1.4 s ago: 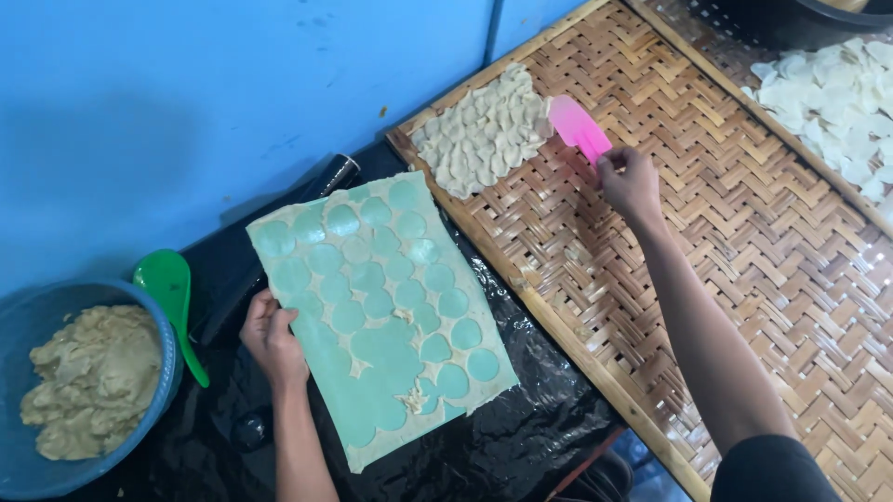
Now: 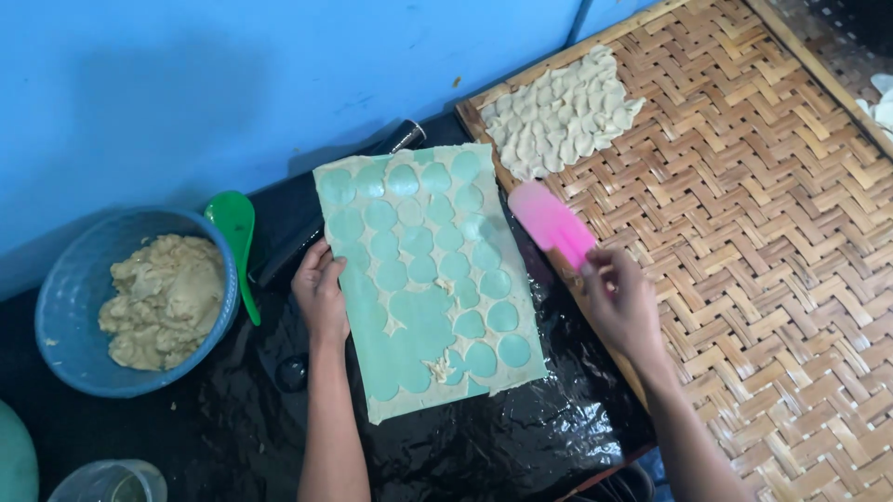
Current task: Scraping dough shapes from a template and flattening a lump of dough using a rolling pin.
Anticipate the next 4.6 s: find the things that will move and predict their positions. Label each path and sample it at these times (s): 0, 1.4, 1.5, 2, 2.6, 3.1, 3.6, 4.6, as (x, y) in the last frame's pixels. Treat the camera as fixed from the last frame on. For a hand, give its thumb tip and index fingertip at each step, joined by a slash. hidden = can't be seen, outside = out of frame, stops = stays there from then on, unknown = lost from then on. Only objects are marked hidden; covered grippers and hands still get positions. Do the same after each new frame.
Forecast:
light green plastic sheet: (428, 279) (391, 266) (391, 266) (391, 266) (400, 263) stops
pink plastic spatula: (580, 257) (574, 308) (571, 299) (554, 296) (537, 272) (528, 314) (474, 335) (532, 321)
beige dough scraps: (433, 268) (394, 258) (394, 258) (394, 258) (394, 258) (394, 258) (421, 293) (419, 289)
left hand: (340, 258)/(338, 235) (345, 394)/(307, 380) (348, 396)/(315, 378) (225, 368)/(222, 358) (341, 406)/(358, 405) (346, 408)/(358, 403) (349, 403)/(363, 399) (341, 414)/(358, 392)
right hand: (586, 268)/(589, 262) (579, 318)/(582, 312) (574, 315)/(575, 308) (562, 311)/(561, 306) (547, 282)/(536, 248) (550, 328)/(536, 300) (498, 357)/(482, 320) (556, 332)/(538, 302)

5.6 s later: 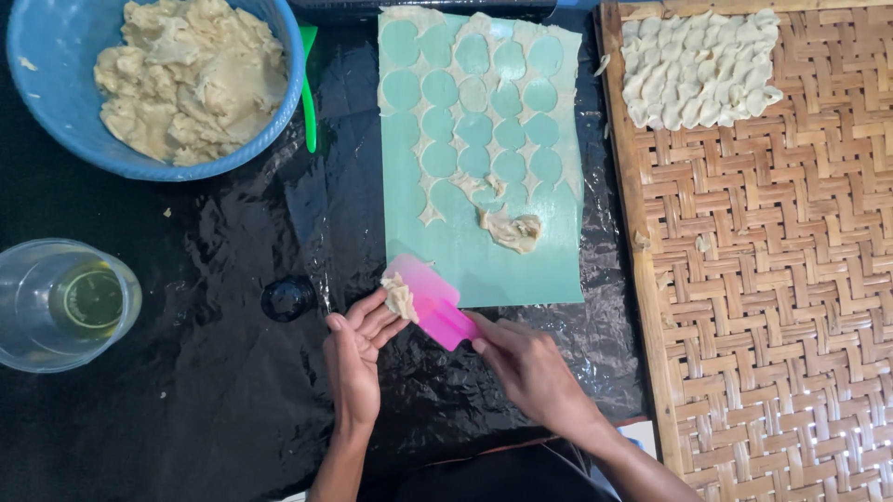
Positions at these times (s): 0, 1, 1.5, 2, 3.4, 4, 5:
light green plastic sheet: (481, 160) (472, 178) (464, 195) (463, 208) (455, 210) (453, 214) (454, 219)
pink plastic spatula: (460, 326) (627, 255) (589, 271) (575, 155) (513, 214) (498, 103) (451, 83)
beige dough scraps: (488, 202) (487, 219) (483, 227) (474, 233) (468, 245) stops
left hand: (329, 316)/(385, 291) (385, 309)/(369, 287) (429, 317)/(444, 334) (429, 327)/(442, 348) (406, 327)/(418, 347) (403, 325)/(409, 353) (404, 324)/(408, 350)
right hand: (478, 343)/(472, 310) (634, 287)/(639, 246) (607, 291)/(598, 266) (581, 171)/(579, 152) (551, 231)/(524, 201) (514, 116)/(512, 93) (465, 90)/(462, 71)

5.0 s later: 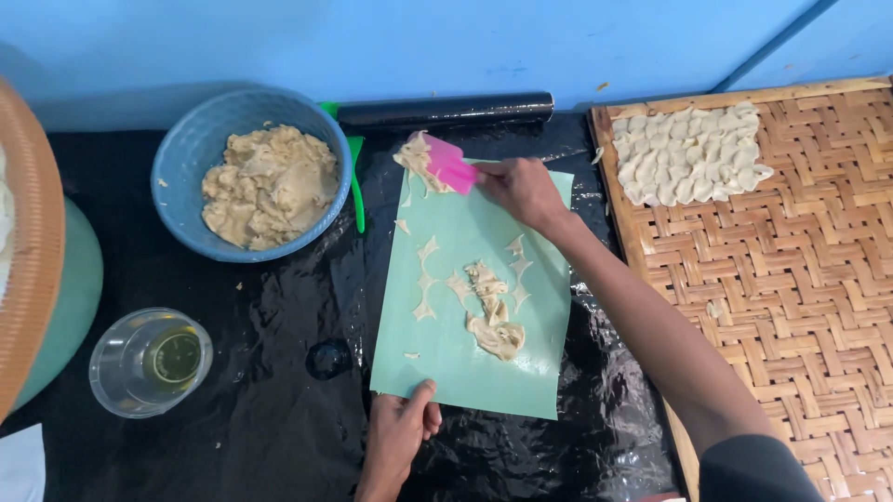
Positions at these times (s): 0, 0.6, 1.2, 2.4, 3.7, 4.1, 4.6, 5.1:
light green plastic sheet: (474, 286) (476, 277) (476, 274) (496, 265) (504, 261) stops
pink plastic spatula: (470, 174) (514, 294) (592, 282) (553, 261) (613, 326) (547, 331) (664, 258) (654, 265)
beige dough scraps: (488, 312) (485, 305) (481, 299) (482, 279) (505, 306) stops
left hand: (431, 384)/(434, 409) (431, 381)/(439, 408) (432, 377)/(442, 401) (458, 370)/(469, 393) (468, 368)/(481, 386) (479, 366)/(490, 388) (418, 303)/(404, 296) (407, 124)/(408, 97)
right hand: (482, 179)/(479, 165) (567, 289)/(513, 281) (615, 306)/(603, 265) (572, 280)/(556, 250) (638, 351)/(626, 316) (594, 381)/(564, 328) (666, 310)/(677, 263) (592, 366)/(595, 325)

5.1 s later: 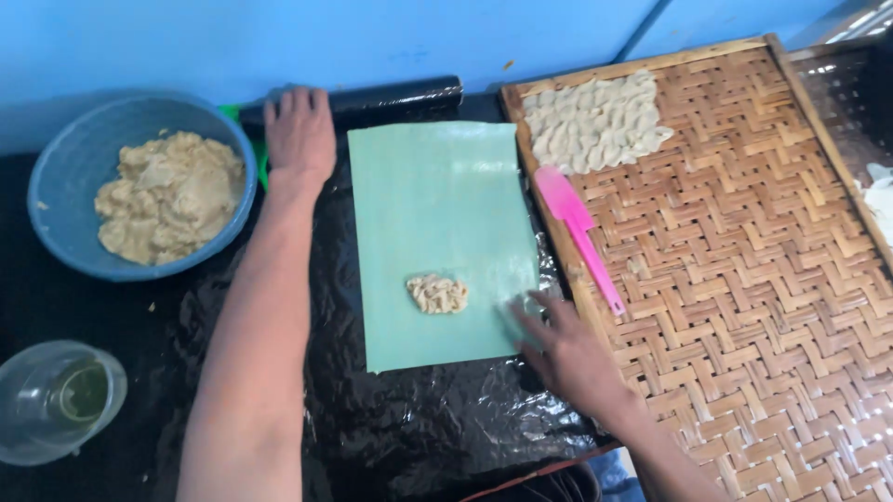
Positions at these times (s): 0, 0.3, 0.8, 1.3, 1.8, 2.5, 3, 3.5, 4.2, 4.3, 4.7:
black rolling pin: (352, 106) (366, 108) (352, 92) (434, 290) (432, 290) (426, 258) (422, 273) (431, 301) (430, 298) (428, 292) (424, 278)
left hand: (322, 118)/(318, 90) (322, 150)/(305, 104) (338, 148)/(315, 100) (387, 322)/(390, 283) (417, 324)/(393, 278) (389, 191)/(360, 159) (398, 303)/(388, 257) (404, 352)/(387, 302) (415, 308)/(383, 264) (413, 286)/(379, 247) (401, 226)/(359, 183)
right hand: (528, 333)/(526, 293) (511, 362)/(497, 314) (559, 351)/(500, 322) (512, 338)/(517, 293) (473, 291)/(474, 244) (465, 181)/(476, 146) (476, 230)/(481, 199) (487, 304)/(497, 256) (481, 292)/(483, 246) (475, 273)/(478, 230) (473, 212)/(485, 172)

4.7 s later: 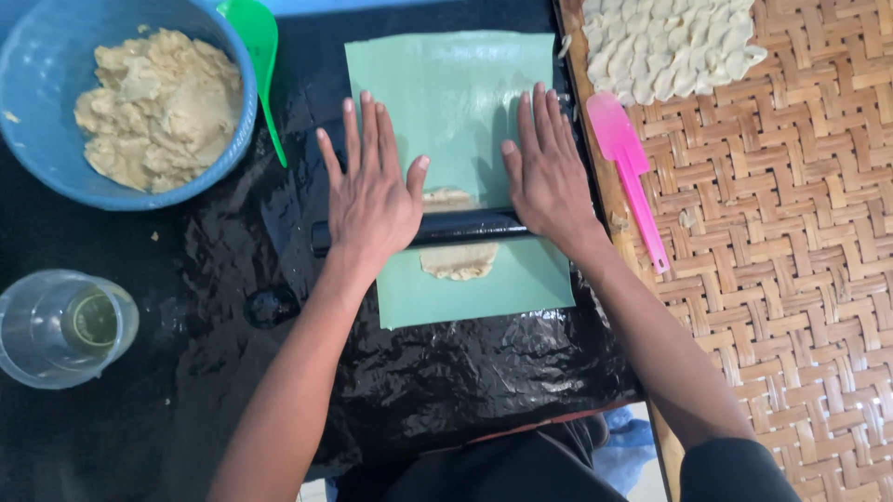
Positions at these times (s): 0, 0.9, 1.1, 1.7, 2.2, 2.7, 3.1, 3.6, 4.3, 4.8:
black rolling pin: (449, 229) (449, 291) (452, 270) (451, 230) (455, 258) (450, 228) (454, 269) (449, 219) (442, 190) (444, 190)
left hand: (425, 164)/(376, 108) (403, 314)/(417, 273) (406, 292)/(419, 252) (434, 210)/(402, 162) (439, 278)/(412, 218) (439, 203)/(403, 154) (433, 297)/(419, 242) (424, 218)/(392, 169) (416, 149)/(397, 125) (407, 217)/(402, 164)
right hand: (509, 151)/(527, 101) (518, 304)/(524, 256) (520, 288)/(526, 245) (506, 209)/(504, 163) (510, 260)/(525, 202) (503, 196)/(511, 145) (510, 281)/(527, 224) (503, 221)/(514, 165) (490, 127)/(494, 87) (510, 167)/(519, 126)

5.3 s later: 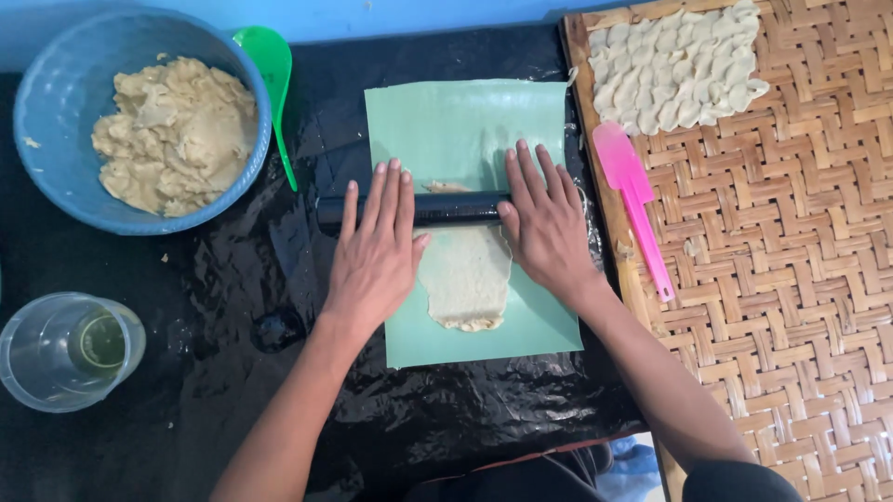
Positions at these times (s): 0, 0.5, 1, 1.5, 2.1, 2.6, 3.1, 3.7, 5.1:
pink plastic spatula: (633, 205) (633, 205) (633, 205) (633, 205) (639, 208) (596, 191) (524, 220) (653, 191) (644, 192)
black rolling pin: (452, 209) (454, 253) (455, 235) (452, 243) (442, 276) (423, 293) (426, 292) (423, 261) (455, 248)
beige dough scraps: (463, 258) (463, 258) (463, 258) (463, 258) (463, 258) (463, 258) (464, 277) stops
left hand: (428, 237)/(403, 172) (428, 304)/(412, 254) (434, 257)/(406, 203) (411, 266)/(406, 226) (407, 309)/(399, 267) (393, 331)/(381, 293) (393, 330)/(381, 293) (387, 294)/(379, 249) (433, 282)/(408, 227)
right hand: (505, 204)/(515, 152) (520, 298)/(523, 246) (515, 262)/(523, 206) (505, 237)/(509, 199) (631, 223)/(655, 218) (605, 201)/(609, 187) (543, 222)/(537, 207) (669, 203)/(673, 189) (516, 268)/(530, 213)

